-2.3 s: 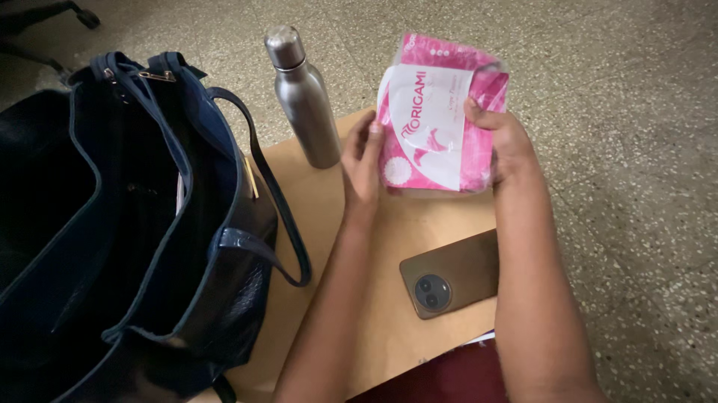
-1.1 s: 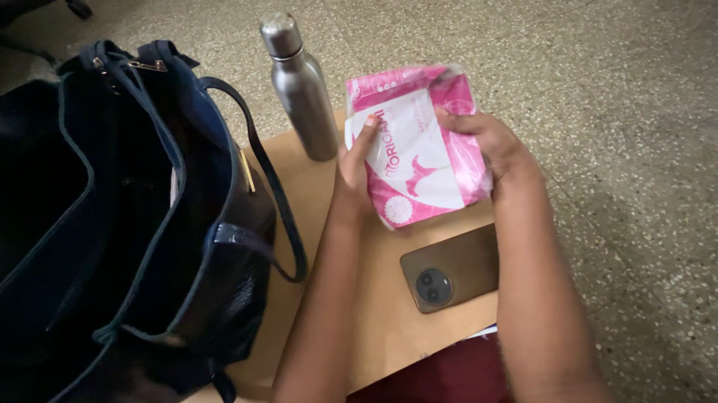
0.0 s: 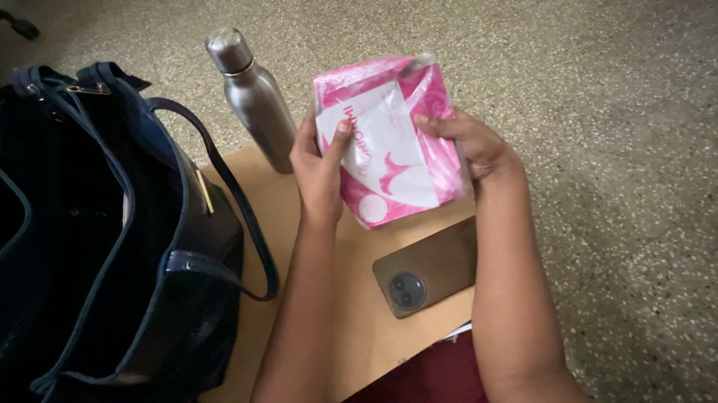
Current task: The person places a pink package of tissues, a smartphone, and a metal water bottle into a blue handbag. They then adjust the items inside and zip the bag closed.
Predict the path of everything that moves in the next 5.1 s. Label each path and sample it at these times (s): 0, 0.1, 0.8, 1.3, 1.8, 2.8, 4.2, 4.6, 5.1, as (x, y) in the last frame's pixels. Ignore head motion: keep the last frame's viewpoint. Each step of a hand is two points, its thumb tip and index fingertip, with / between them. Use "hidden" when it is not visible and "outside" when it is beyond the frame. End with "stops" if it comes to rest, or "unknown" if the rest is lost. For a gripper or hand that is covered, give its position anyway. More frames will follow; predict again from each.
pink tissue package: (389, 140) (393, 139) (394, 130) (379, 122) (378, 129) (420, 84) (404, 90) (403, 89) (416, 73)
left hand: (346, 124)/(323, 96) (349, 122)/(327, 98) (339, 126)/(322, 112) (314, 128)/(337, 122) (317, 129)/(343, 125) (353, 135)/(353, 123) (347, 134)/(355, 119) (339, 135)/(355, 128) (344, 128)/(320, 106)
right hand: (420, 122)/(405, 109) (418, 117)/(401, 108) (415, 113)/(413, 100) (405, 111)/(398, 97) (401, 127)/(381, 114) (439, 85)/(436, 66) (436, 79)/(412, 68) (433, 85)/(396, 67) (433, 83)/(416, 54)

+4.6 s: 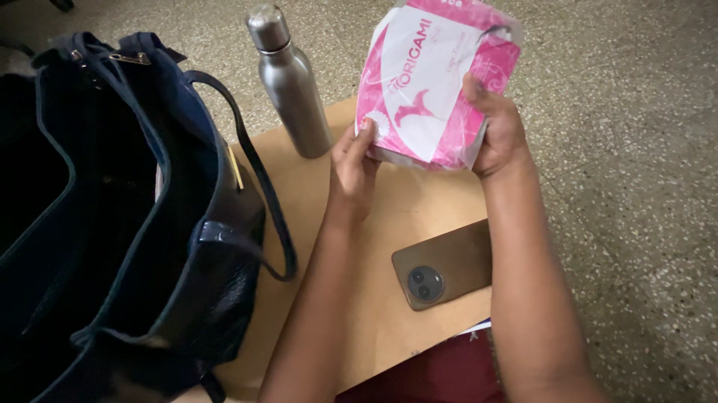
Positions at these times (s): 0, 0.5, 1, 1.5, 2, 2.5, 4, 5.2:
pink tissue package: (438, 85) (451, 69) (420, 75) (336, 28) (164, 101) (162, 162) (176, 257) (90, 280)
blue leather handbag: (123, 215) (123, 215) (123, 215) (183, 217) (212, 226) (220, 218) (201, 210) (204, 210)
left hand: (367, 127)/(383, 121) (377, 119)/(352, 96) (218, 371)/(233, 346) (11, 151)/(2, 155) (13, 199)/outside (4, 189)/outside outside outside
right hand: (471, 82)/(432, 62) (470, 81)/(453, 50) (452, 83)/(436, 55) outside (136, 35)/(187, 39) (153, 116)/(181, 123) (148, 224)/(175, 176) (122, 209)/(97, 215)

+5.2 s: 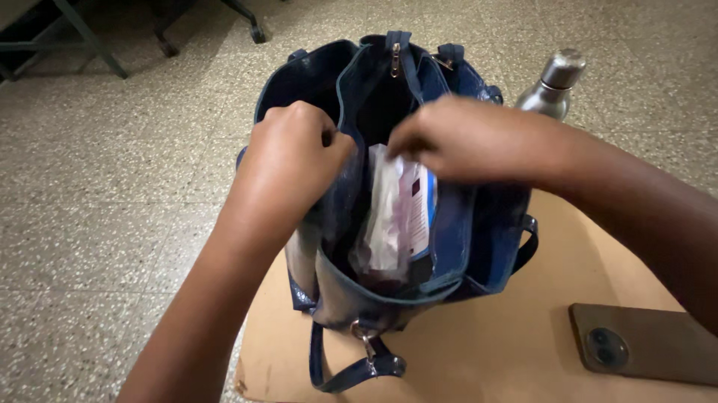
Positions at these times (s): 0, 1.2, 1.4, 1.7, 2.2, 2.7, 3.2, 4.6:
blue leather handbag: (387, 190) (397, 195) (392, 197) (394, 197) (396, 201) (397, 201) (398, 204) (397, 194)
left hand: (340, 139)/(324, 146) (326, 106)/(342, 72) (297, 116)/(311, 108) (335, 126)/(338, 101) (317, 113)/(324, 96) (317, 128)/(356, 113) (336, 127)/(354, 127) (338, 129)/(320, 108)
right hand: (409, 171)/(378, 167) (368, 145)/(368, 149) (365, 136)/(364, 140) (360, 142)/(361, 131) (354, 157)/(351, 147) (374, 128)/(373, 124) (372, 140)/(368, 134) (393, 187)/(388, 151)

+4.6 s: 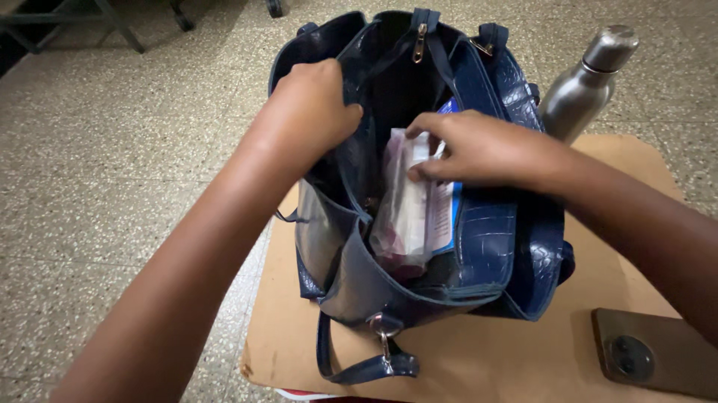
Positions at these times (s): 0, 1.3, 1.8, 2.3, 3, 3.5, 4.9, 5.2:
pink tissue package: (403, 199) (427, 187) stops
smartphone in brown case: (656, 350) (656, 350) (656, 350) (658, 351) (652, 248) (648, 256) (631, 219) (648, 216)
blue leather handbag: (415, 179) (414, 158) stops
left hand: (355, 106)/(337, 82) (472, 202)/(439, 159) (645, 275)/(615, 210) (625, 286)/(619, 283) (600, 239)/(603, 207) (582, 233)/(595, 200) (593, 227)/(582, 187) (622, 246)/(608, 198)
right hand: (411, 171)/(407, 132) (512, 212)/(499, 164) (586, 244)/(565, 200) (654, 378)/(632, 289) (620, 267)/(662, 229) (621, 285)/(674, 240) (641, 203)/(617, 190) (654, 199)/(629, 181)

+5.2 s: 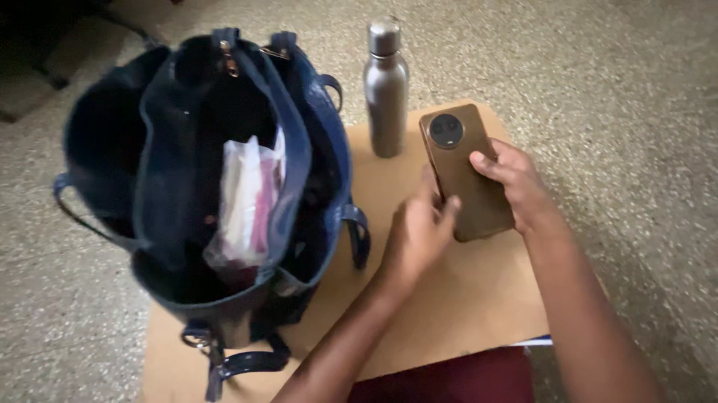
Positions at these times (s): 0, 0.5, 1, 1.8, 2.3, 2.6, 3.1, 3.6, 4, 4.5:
smartphone in brown case: (469, 171) (440, 138) (360, 115) (366, 169) (311, 140) (335, 111) (158, 101) (234, 163) hidden hidden
blue leather handbag: (213, 185) (213, 185) (231, 181) (233, 193) (218, 191) (237, 194) (232, 204) (205, 207) (200, 205) (207, 206)
left hand: (458, 201)/(440, 163) (319, 232)/(323, 227) (328, 155)/(293, 100) (258, 147)/(251, 155) (252, 135)/(250, 138) (145, 98)/(144, 79) (206, 189)/(163, 128) (113, 209)/(125, 154) (103, 196)/(115, 156) (100, 201)/(116, 158)
right hand: (472, 156)/(459, 144) (465, 113)/(427, 78) (375, 95)/(376, 19) (351, 136)/(333, 97) (297, 134)/(297, 125) (332, 81)/(325, 75) (171, 62)/(174, 59) (215, 119)/(227, 125) (195, 195)/(199, 191) (188, 182)/(190, 160)

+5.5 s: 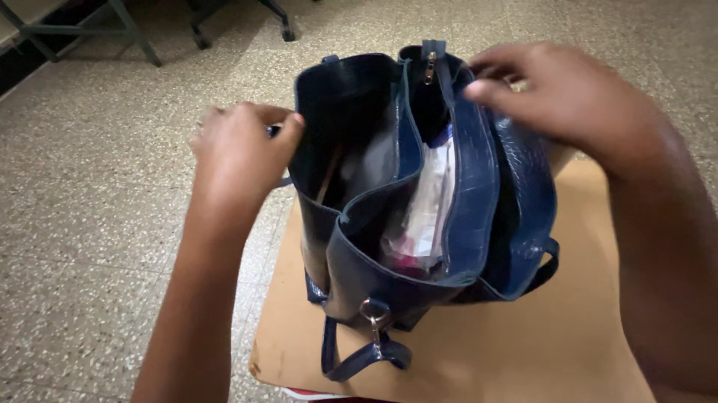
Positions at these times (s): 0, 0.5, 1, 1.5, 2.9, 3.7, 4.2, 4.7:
blue leather handbag: (421, 190) (409, 187) (409, 176) (411, 185) stops
steel water bottle: (583, 115) (583, 115) (583, 115) (583, 115) (583, 115) (583, 115) (621, 138) outside
left hand: (298, 123)/(286, 119) (350, 120)/(350, 124) (323, 108)/(327, 121) (339, 114)/(349, 114) outside (675, 158)/(658, 97) (601, 146)/(547, 104) (670, 219)/(628, 155)
right hand: (474, 102)/(482, 65) (474, 123)/(477, 127) (460, 101)/(449, 100) (463, 119)/(445, 102) (610, 141)/(602, 132) (670, 167)/(669, 161) (645, 173)/(642, 167) (669, 231)/(646, 169)

